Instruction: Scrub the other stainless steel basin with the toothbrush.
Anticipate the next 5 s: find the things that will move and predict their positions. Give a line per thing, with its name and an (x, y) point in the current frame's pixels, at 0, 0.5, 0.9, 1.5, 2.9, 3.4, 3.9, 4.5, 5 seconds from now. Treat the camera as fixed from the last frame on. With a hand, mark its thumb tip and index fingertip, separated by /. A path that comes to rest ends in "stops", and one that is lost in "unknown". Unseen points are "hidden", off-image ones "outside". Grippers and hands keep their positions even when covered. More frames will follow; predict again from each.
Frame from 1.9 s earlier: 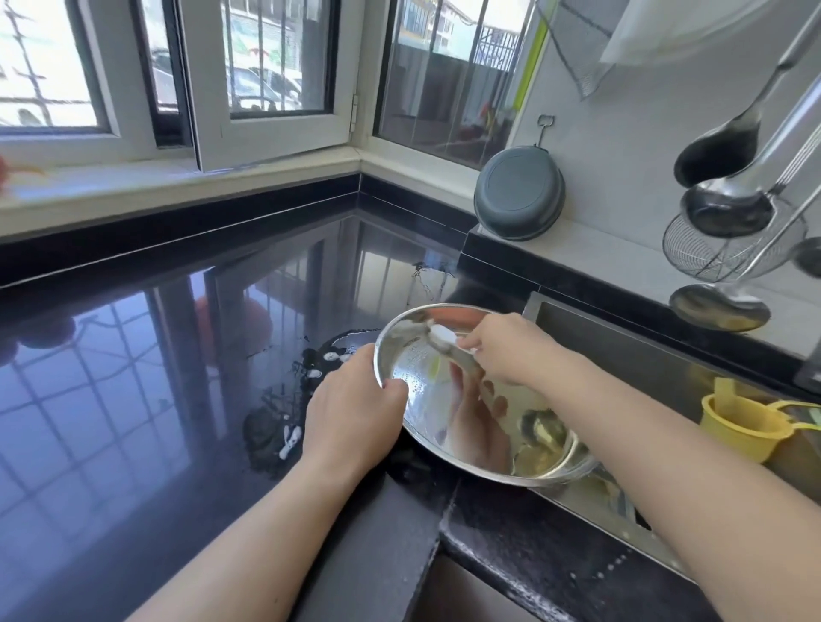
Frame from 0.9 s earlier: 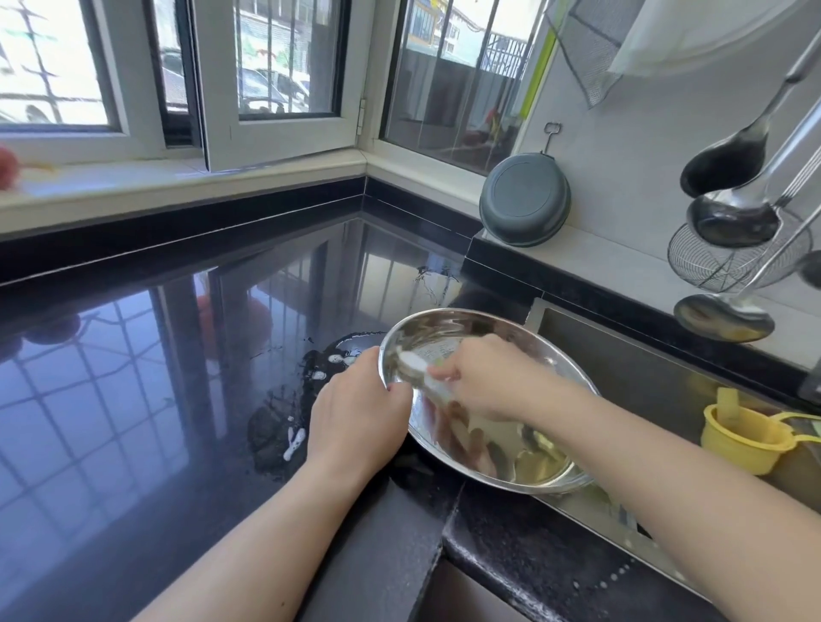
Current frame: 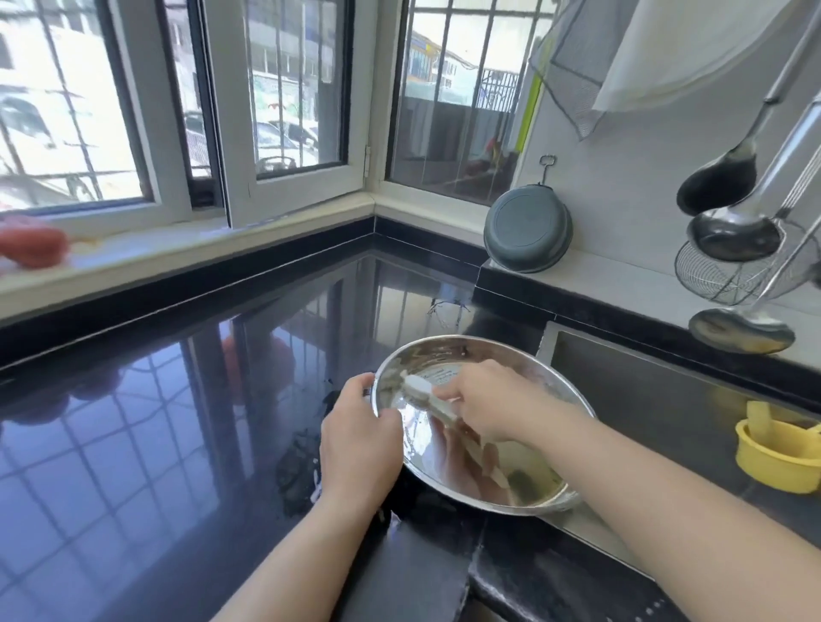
round stainless steel basin: (484, 425) (429, 424) (425, 420) (413, 387) stops
white toothbrush: (435, 392) (409, 387) (393, 396) (442, 371) (364, 373) (383, 359) (401, 361) (394, 414) (394, 439)
left hand: (387, 408)/(388, 377) (335, 379)/(332, 359) (331, 385)/(344, 365) (319, 387)/(325, 351) (320, 393)/(328, 345) (323, 394)/(340, 353) (322, 396)/(338, 355) (321, 394)/(331, 350) (320, 398)/(336, 355)
right hand: (465, 396)/(434, 418) (437, 394)/(412, 422) (418, 403)/(395, 432) (461, 371)/(447, 379) (395, 374)/(376, 374) (410, 366)/(392, 367) (425, 373)/(403, 372) (414, 404)/(384, 401) (408, 438)/(387, 441)

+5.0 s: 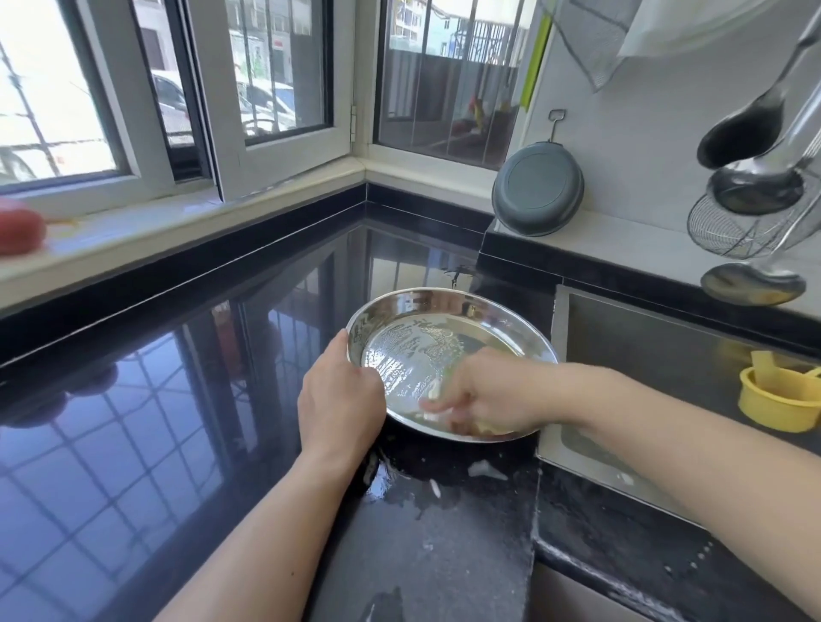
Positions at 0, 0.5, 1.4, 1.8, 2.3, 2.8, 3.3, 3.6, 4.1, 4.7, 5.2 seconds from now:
white toothbrush: (434, 414) (457, 377) (476, 424) (472, 413) (456, 419) (468, 420) (520, 387) (533, 387) (523, 361) (496, 345) (439, 375)
left hand: (356, 379)/(365, 334) (355, 378)/(370, 343) (355, 376)/(363, 339) (356, 374)/(360, 332) (357, 371)/(362, 334) (355, 372)/(356, 332) (354, 373)/(359, 341) (356, 372)/(358, 336) (357, 373)/(354, 328) (356, 373)/(348, 321) (357, 370)/(355, 320)
right hand: (448, 412)/(426, 417) (486, 379)/(456, 378) (507, 411)/(477, 412) (500, 402)/(470, 405) (484, 403)/(457, 410) (500, 401)/(474, 408) (546, 376)/(522, 384) (553, 378)/(537, 391) (555, 356)/(537, 370) (520, 347)/(514, 354) (469, 378)/(454, 398)

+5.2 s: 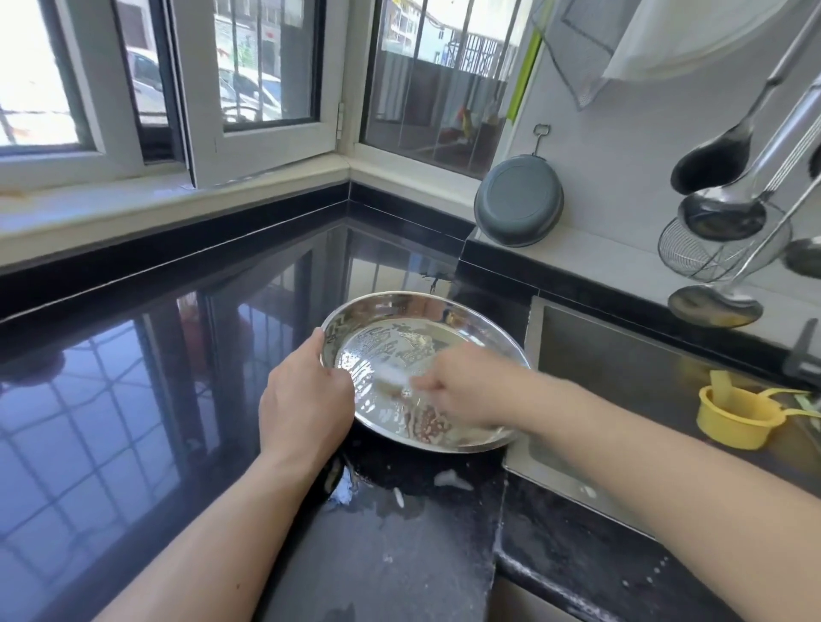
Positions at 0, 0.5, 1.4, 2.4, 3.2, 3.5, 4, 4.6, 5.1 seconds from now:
round stainless steel basin: (426, 372) (429, 372) (426, 369) (417, 366) (409, 365) (416, 366) (418, 366) (414, 368) (408, 365)
white toothbrush: (410, 381) (435, 320) (474, 360) (474, 353) (499, 408) (504, 357) (503, 343) (511, 339) (530, 376)
left hand: (326, 372)/(327, 320) (325, 374)/(317, 317) (329, 377)/(332, 328) (323, 381)/(333, 350) (321, 377)/(328, 350) (325, 374)/(330, 350) (325, 376)/(330, 352) (321, 373)/(326, 353) (320, 372)/(321, 356)
right hand: (441, 385)/(425, 405) (455, 316)/(448, 323) (505, 363)/(500, 377) (521, 367)/(515, 378) (525, 400)/(513, 414) (508, 350)/(506, 346) (535, 316)/(503, 337) (526, 317)/(536, 327) (551, 367)/(535, 374)

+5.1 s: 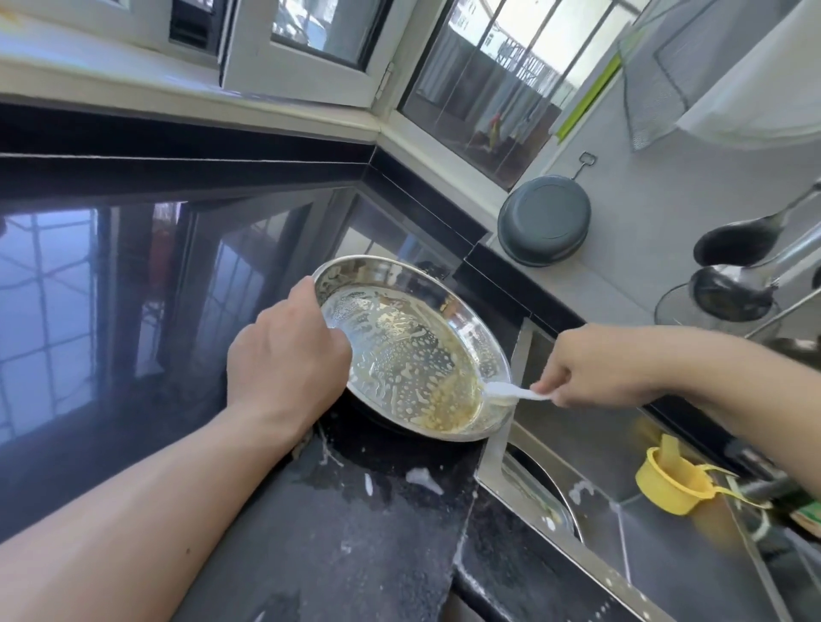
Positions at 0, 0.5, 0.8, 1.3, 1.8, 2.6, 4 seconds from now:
white toothbrush: (526, 394) (524, 354) (507, 331) (469, 307) (513, 337) (510, 330) (352, 286)
left hand: (318, 328)/(323, 311) (320, 330)/(333, 315) (318, 328)/(330, 306) (321, 327)/(323, 278) (319, 329)/(330, 306) (324, 329)/(334, 298) (331, 328)/(349, 314)
right hand: (551, 391)/(530, 394) (538, 358)/(521, 353) (529, 338)/(509, 337) (490, 297)/(495, 301) (530, 311)/(536, 314) (539, 327)/(518, 327) (374, 299)/(356, 279)

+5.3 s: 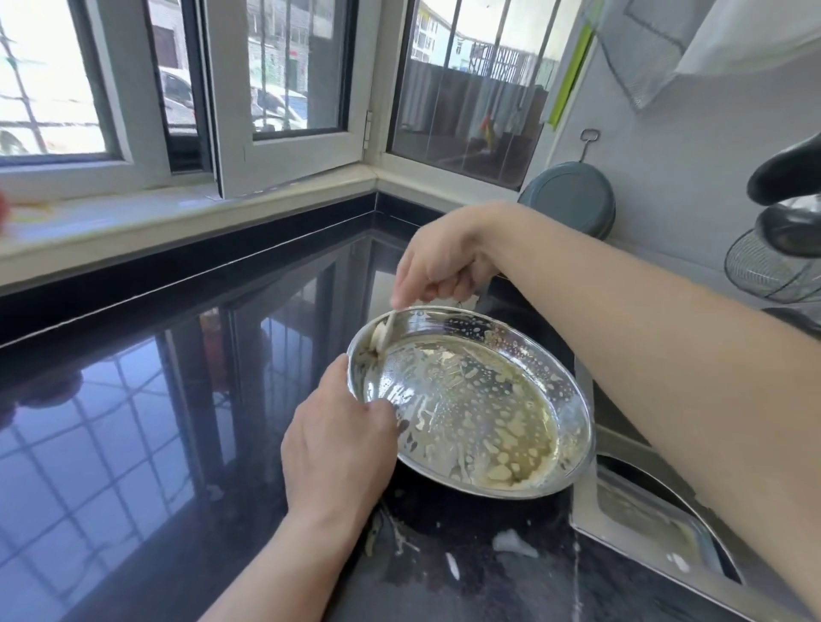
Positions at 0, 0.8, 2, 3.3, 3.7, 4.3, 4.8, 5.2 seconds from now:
round stainless steel basin: (470, 401) (472, 401) (459, 380) (457, 397) (455, 397) (454, 401) (461, 399) (455, 406)
white toothbrush: (390, 321) (418, 299) (429, 297) (393, 408) (438, 356) (387, 340) (360, 346) (561, 495)
left hand: (371, 408)/(383, 378) (372, 407)/(384, 374) (368, 384)/(375, 368) (311, 387)/(315, 350) (308, 408)/(333, 364) (308, 407)/(335, 363) (306, 409)/(336, 371) (341, 382)/(342, 380)
right hand: (403, 307)/(411, 305) (419, 276)/(432, 248) (478, 303)/(427, 292) (454, 414)/(402, 407) (484, 364)/(470, 382) (399, 314)/(415, 323) (375, 314)/(369, 333) (586, 491)/(560, 487)

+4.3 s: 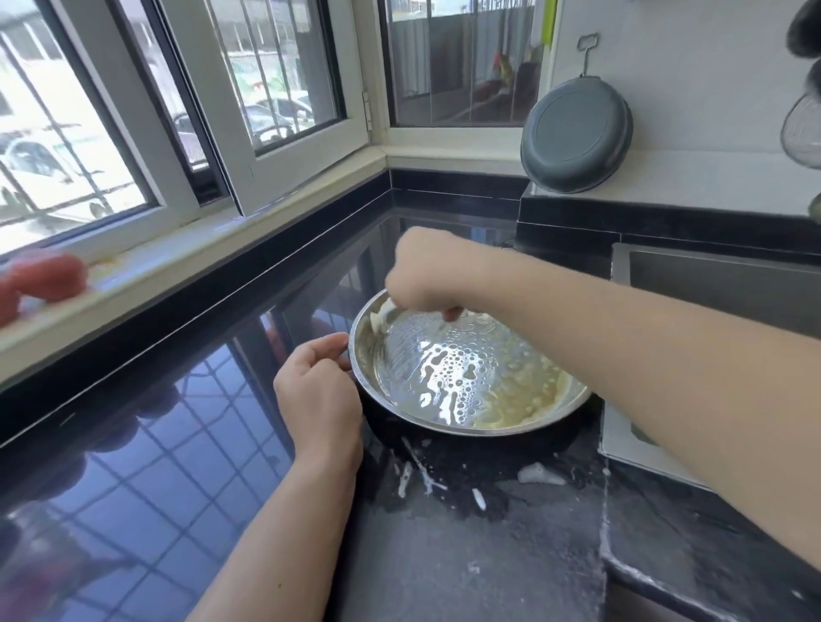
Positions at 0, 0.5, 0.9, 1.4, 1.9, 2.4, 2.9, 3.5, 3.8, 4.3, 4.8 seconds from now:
round stainless steel basin: (470, 355) (475, 352) (475, 361) (469, 324) (447, 321) (446, 318) (438, 320) (420, 330) (414, 336) (411, 340) (429, 326)
white toothbrush: (386, 312) (364, 322) (561, 423) (499, 418) (597, 352) (590, 399) (551, 412) (556, 538) (639, 455) (585, 447) (588, 452)
left hand: (336, 383)/(352, 341) (334, 385)/(355, 348) (363, 357)/(365, 355) (364, 378)/(369, 386) (348, 391)/(350, 408) (350, 390)/(345, 407) (348, 393)/(349, 404) (336, 399)/(346, 396) (336, 399)/(341, 392) (333, 412)/(330, 410) (346, 388)/(348, 399)
right hand: (395, 285)/(406, 291) (370, 290)/(371, 308) (582, 416)/(563, 417) (542, 409)/(564, 452) (645, 351)/(617, 355) (630, 402)/(604, 403) (584, 409)/(593, 406) (595, 549)/(552, 532) (681, 458)/(639, 455) (613, 468)/(568, 436) (622, 466)/(575, 454)

